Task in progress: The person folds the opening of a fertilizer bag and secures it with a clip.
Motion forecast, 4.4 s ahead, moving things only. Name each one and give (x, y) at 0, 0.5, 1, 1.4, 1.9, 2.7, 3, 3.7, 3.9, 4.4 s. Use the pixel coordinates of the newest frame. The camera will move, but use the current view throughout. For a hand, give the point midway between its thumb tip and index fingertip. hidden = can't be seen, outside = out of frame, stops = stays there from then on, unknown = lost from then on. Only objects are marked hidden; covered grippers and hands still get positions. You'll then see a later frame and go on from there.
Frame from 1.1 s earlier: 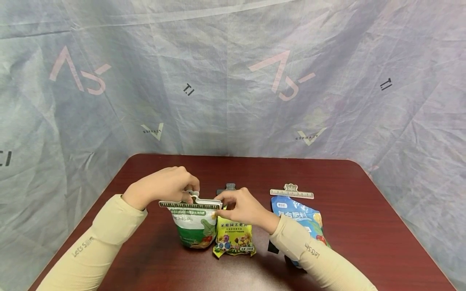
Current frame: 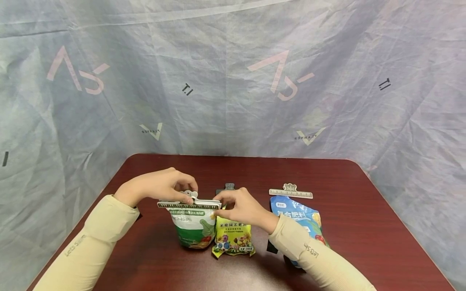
left hand: (194, 201) (186, 188) (173, 203) (170, 206) (170, 208) (169, 208) (170, 208) stops

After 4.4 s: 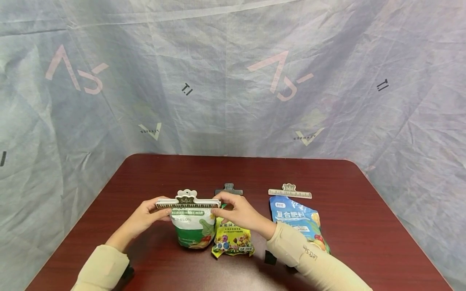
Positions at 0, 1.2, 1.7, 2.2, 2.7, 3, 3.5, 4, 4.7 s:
green and white fertilizer bag: (194, 226) (193, 226) (188, 228) (180, 230) (170, 229) (165, 228) (159, 228) (153, 229) (146, 231)
large white piano-pattern clip: (188, 202) (188, 201) (185, 199) (178, 197) (172, 195) (167, 193) (162, 192) (158, 193) (153, 197)
left hand: (173, 208) (176, 213) (171, 212) (164, 213) (155, 210) (150, 208) (144, 209) (139, 209) (136, 211)
right hand: (211, 210) (212, 210) (209, 211) (203, 207) (193, 208) (189, 206) (181, 204) (175, 205) (169, 208)

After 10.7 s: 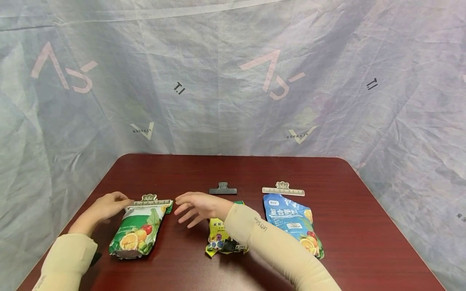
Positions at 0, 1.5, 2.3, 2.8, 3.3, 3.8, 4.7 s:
left hand: (130, 201) (186, 204) (210, 203) stops
right hand: (175, 202) (217, 198) (234, 199) (237, 201) stops

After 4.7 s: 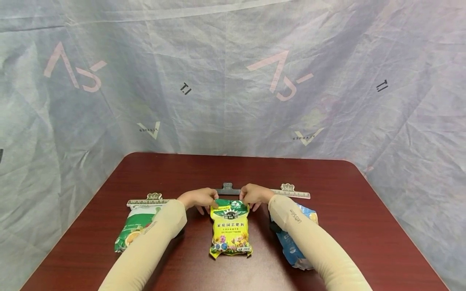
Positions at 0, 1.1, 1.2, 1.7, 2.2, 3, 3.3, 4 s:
yellow and green fertilizer bag: (230, 228) (230, 225) (230, 224) (231, 221) (231, 217) (232, 210) (233, 210) (235, 207)
left hand: (217, 205) (217, 200) (216, 199) (217, 196) (217, 194) (218, 190) stops
right hand: (242, 203) (244, 195) (244, 195) (245, 192) (246, 189) (248, 185) stops

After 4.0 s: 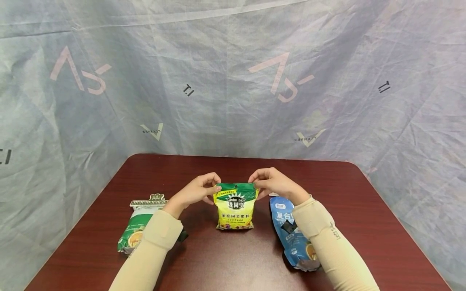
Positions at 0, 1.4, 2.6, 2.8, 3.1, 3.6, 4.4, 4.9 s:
left hand: (221, 188) (222, 189) (226, 192) (226, 194) (226, 195) stops
right hand: (252, 185) (252, 186) (251, 185) (251, 185) (251, 186) (243, 194) (244, 199) (244, 200)

